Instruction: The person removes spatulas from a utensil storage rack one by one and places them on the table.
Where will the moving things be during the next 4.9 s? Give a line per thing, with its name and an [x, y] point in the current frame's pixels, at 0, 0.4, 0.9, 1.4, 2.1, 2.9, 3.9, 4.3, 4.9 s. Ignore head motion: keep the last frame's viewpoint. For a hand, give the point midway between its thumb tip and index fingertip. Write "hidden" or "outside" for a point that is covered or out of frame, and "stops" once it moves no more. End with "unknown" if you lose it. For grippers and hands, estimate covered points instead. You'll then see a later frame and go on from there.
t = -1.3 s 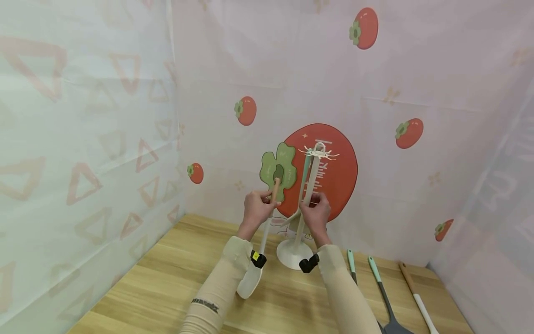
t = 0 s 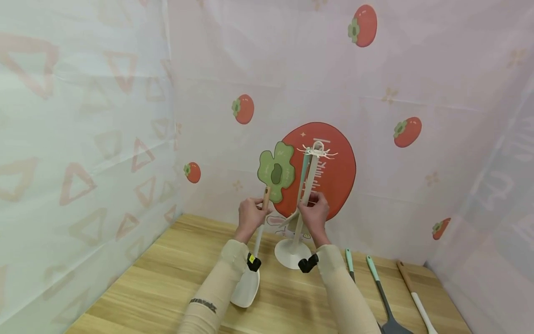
white spatula with wooden handle: [257, 249] [255, 251] [253, 255] [254, 256] [253, 261] [252, 264] [252, 268] [251, 269] [253, 274]
left hand: [265, 205] [263, 210] [264, 215] [262, 218] [261, 226] [259, 233] [257, 241] [255, 245] [264, 215]

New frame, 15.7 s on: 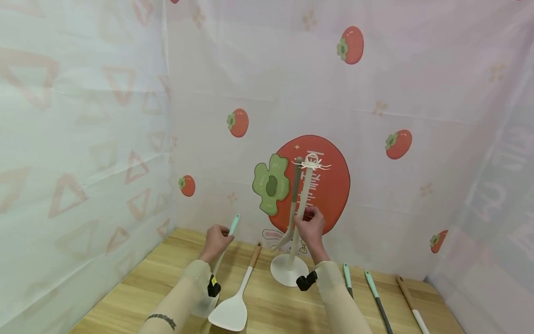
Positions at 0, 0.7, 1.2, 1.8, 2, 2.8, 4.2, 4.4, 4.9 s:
white spatula with mint handle: [217, 264] [220, 267] [220, 268] [218, 271] [218, 272] [218, 274] hidden [183, 297] [183, 297]
left hand: [228, 235] [229, 240] [229, 242] [226, 248] [228, 250] [227, 255] [282, 205] [288, 199] [295, 182]

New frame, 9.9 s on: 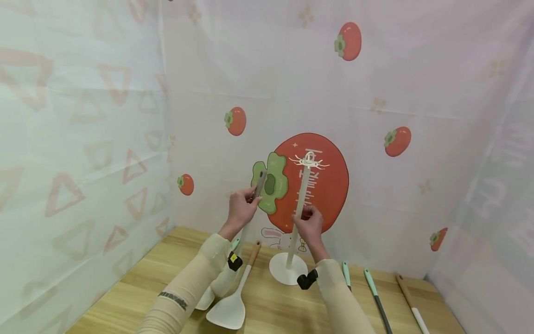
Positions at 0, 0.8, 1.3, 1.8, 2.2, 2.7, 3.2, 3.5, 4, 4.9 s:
pale spatula with gray handle: [243, 236] [219, 239] [212, 240] [201, 242] [194, 244] [190, 247] [190, 246] [192, 246] [192, 247] [192, 253]
left hand: [256, 191] [237, 195] [230, 196] [219, 197] [212, 200] [207, 203] [206, 204] [207, 204] [208, 205] [209, 219]

